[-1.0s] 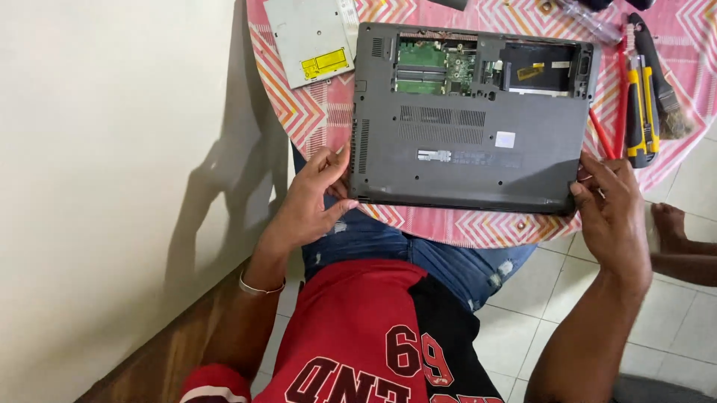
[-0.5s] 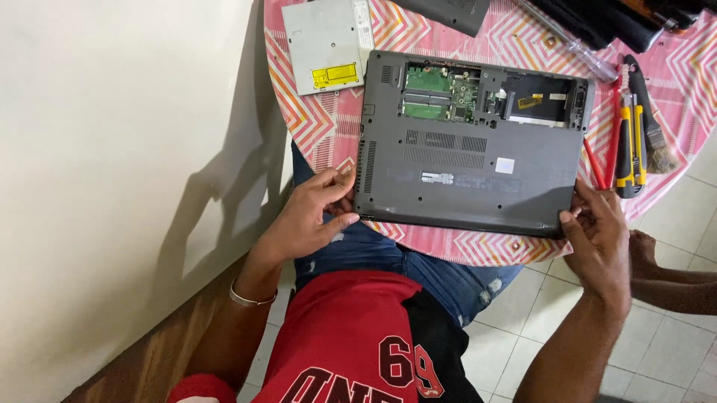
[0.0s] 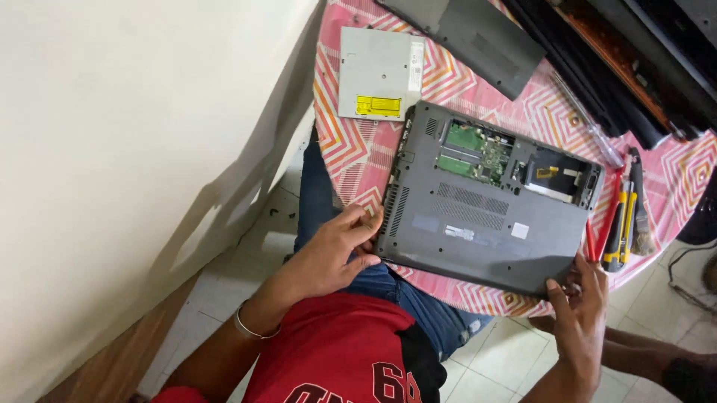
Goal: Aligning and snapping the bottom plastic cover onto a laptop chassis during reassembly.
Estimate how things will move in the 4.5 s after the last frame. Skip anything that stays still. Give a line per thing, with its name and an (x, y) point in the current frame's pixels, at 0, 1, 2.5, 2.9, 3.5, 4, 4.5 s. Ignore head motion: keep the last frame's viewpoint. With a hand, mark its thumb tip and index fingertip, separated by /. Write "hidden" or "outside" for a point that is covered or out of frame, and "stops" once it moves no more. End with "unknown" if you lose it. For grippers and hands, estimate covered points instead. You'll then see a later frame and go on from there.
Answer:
dark gray laptop bottom cover: (490, 199) (481, 191) (457, 166) (452, 157) (455, 170) (447, 169) (446, 170)
left hand: (381, 258)/(389, 210) (394, 220)/(385, 177) (395, 212)/(385, 189) (387, 206)/(384, 202) (387, 207)/(380, 188) (396, 200)/(386, 178) (394, 192)/(387, 170)
right hand: (553, 282)/(579, 251) (562, 280)/(588, 238) (403, 174)/(425, 124) (411, 171)/(435, 116) (396, 187)/(416, 134) (392, 172)/(408, 129) (402, 166)/(414, 128)

